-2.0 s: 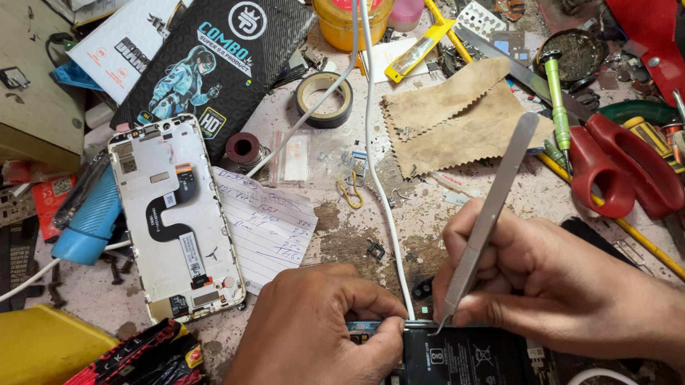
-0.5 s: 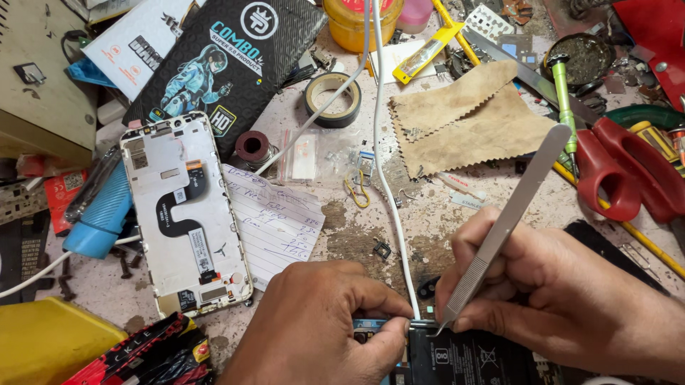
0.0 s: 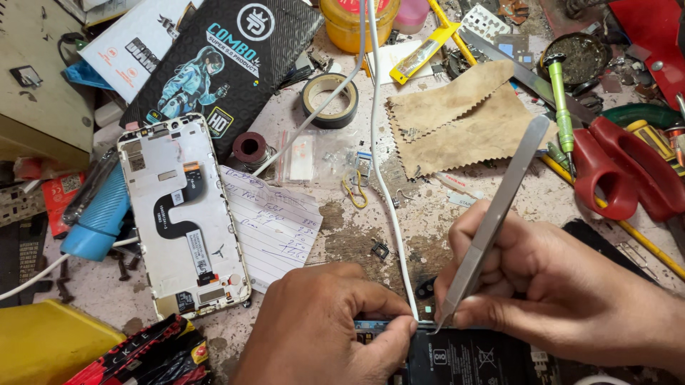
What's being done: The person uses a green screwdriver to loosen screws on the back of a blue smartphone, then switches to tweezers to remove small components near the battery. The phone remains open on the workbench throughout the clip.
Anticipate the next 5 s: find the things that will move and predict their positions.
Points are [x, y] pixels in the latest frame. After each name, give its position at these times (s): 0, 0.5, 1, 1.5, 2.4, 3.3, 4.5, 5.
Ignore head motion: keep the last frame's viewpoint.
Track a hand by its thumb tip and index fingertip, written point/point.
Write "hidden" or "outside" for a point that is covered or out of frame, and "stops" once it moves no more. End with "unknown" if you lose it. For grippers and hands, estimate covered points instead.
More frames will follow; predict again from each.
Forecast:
metal tweezers: [495, 219] [498, 220] [503, 223] [515, 208] [497, 234] [624, 51] [566, 77] [566, 77]
green screwdriver: [561, 105] [561, 105] [561, 105] [561, 105] [561, 105] [561, 105] outside [451, 168]
left hand: [405, 331]/[401, 318] [408, 333]/[402, 320] [426, 335]/[410, 324] [433, 343]/[422, 330] [414, 346]/[407, 338] [420, 357]/[417, 344] outside outside/[407, 379]
right hand: [463, 316]/[459, 264] [464, 312]/[460, 272] [471, 320]/[463, 273] [492, 309]/[481, 263] [468, 333]/[457, 284] [592, 135]/[601, 69] outside [418, 213]/[418, 200]

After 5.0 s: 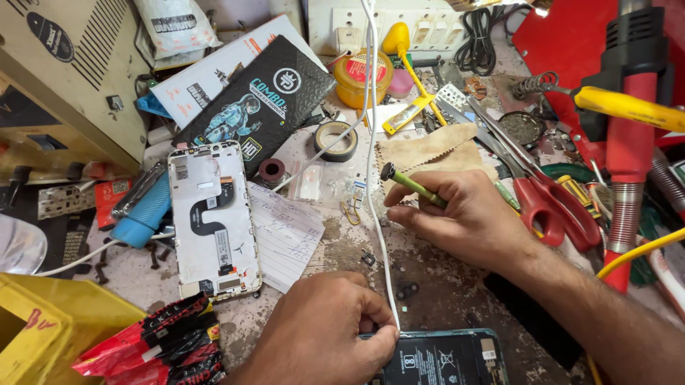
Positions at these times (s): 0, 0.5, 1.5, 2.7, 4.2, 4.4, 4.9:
green screwdriver: [424, 192] [426, 182] [451, 222] [435, 195] [480, 208] [480, 213] [471, 228]
left hand: [390, 335]/[386, 328] [391, 330]/[389, 326] [394, 327]/[390, 316] [390, 271]/[391, 267] [412, 285]/[415, 277] [409, 288]/[411, 273] [410, 293]/[409, 279]
right hand: [399, 216]/[399, 208] [411, 196]/[401, 183] [425, 244]/[422, 250] [429, 221]/[417, 224] [459, 230]/[524, 132] [454, 240]/[522, 140] [443, 270]/[496, 175]

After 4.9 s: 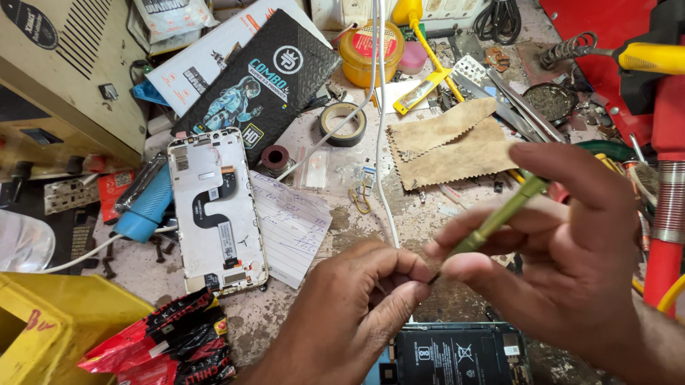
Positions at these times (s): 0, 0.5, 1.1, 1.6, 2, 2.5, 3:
green screwdriver: [495, 222] [497, 254] [490, 245] [483, 232] [477, 240] [458, 264] [432, 278]
left hand: [423, 295]/[422, 278] [417, 302]/[416, 288] [414, 302]/[417, 288] [395, 297]/[404, 278] [383, 333]/[388, 310] [351, 334]/[371, 311] [334, 333]/[345, 320]
right hand: [460, 271]/[527, 161] [459, 295]/[554, 202] [449, 287]/[539, 186] [446, 274]/[528, 168] [452, 269]/[511, 168] [431, 294]/[494, 199] [412, 304]/[462, 223]

